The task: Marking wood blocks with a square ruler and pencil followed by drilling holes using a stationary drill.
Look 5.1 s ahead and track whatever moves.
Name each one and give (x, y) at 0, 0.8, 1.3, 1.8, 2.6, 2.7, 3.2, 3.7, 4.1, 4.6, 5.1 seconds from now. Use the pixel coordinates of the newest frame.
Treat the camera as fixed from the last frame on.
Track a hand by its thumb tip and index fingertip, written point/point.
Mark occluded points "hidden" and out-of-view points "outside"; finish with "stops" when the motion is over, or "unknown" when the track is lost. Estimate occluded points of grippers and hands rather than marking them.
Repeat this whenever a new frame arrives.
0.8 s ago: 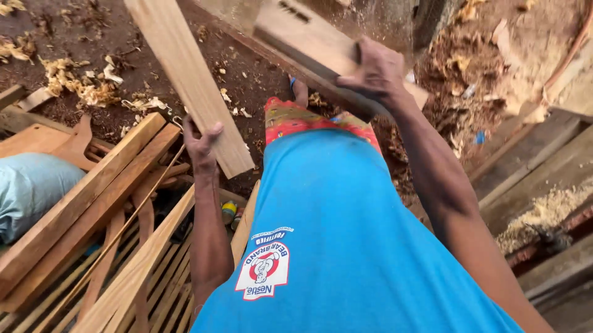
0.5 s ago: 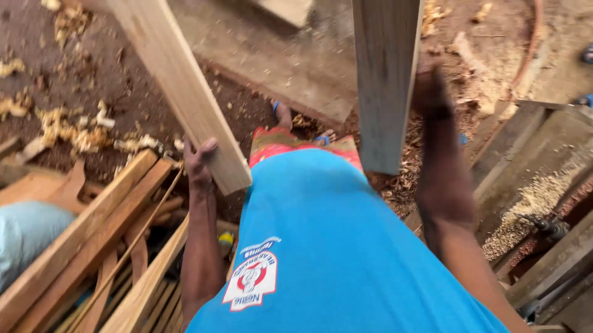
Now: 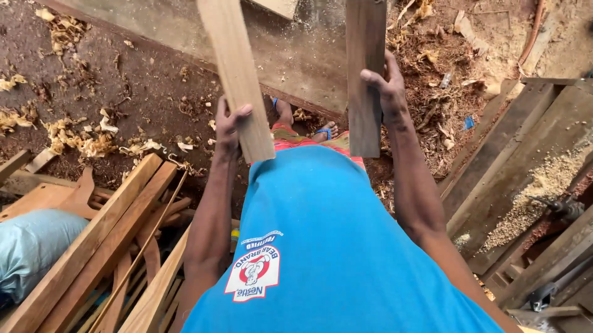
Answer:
light tan wooden block: (235, 74) (263, 84) (275, 99) (277, 101) (274, 100) (272, 101) (267, 101) (266, 100) (267, 96) (272, 95) (283, 63)
darker grey-brown mortised wooden block: (365, 69) (330, 84) (317, 95) (314, 100) (312, 98) (313, 98) (311, 103) (305, 97) (303, 94) (305, 92) (350, 75)
left hand: (249, 108)/(239, 93) (266, 97)/(262, 84) (272, 96)/(267, 82) (271, 92)/(271, 82) (267, 96)/(267, 83) (265, 97)/(268, 88) (253, 97)/(269, 89) (258, 98)/(270, 95) (244, 86)/(278, 80) (271, 94)/(265, 80) (284, 64)/(283, 64)
right hand: (365, 72)/(378, 41) (329, 68)/(342, 44) (309, 70)/(326, 49) (300, 71)/(324, 51) (302, 68)/(325, 48) (302, 68)/(321, 51) (307, 71)/(323, 54) (284, 69)/(302, 50) (285, 65)/(303, 44) (313, 54)/(309, 50) (369, 62)/(367, 44)

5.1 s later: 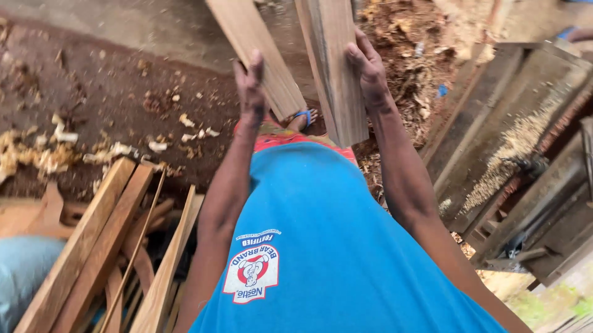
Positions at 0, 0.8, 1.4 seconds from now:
light tan wooden block: (257, 54) (250, 1) (250, 1)
darker grey-brown mortised wooden block: (332, 63) (442, 126) (377, 102)
left hand: (258, 56)/(256, 54) (426, 59)/(424, 35) (322, 31)/(380, 42)
right hand: (351, 48)/(347, 26) (477, 147)/(457, 122) (414, 129)/(396, 100)

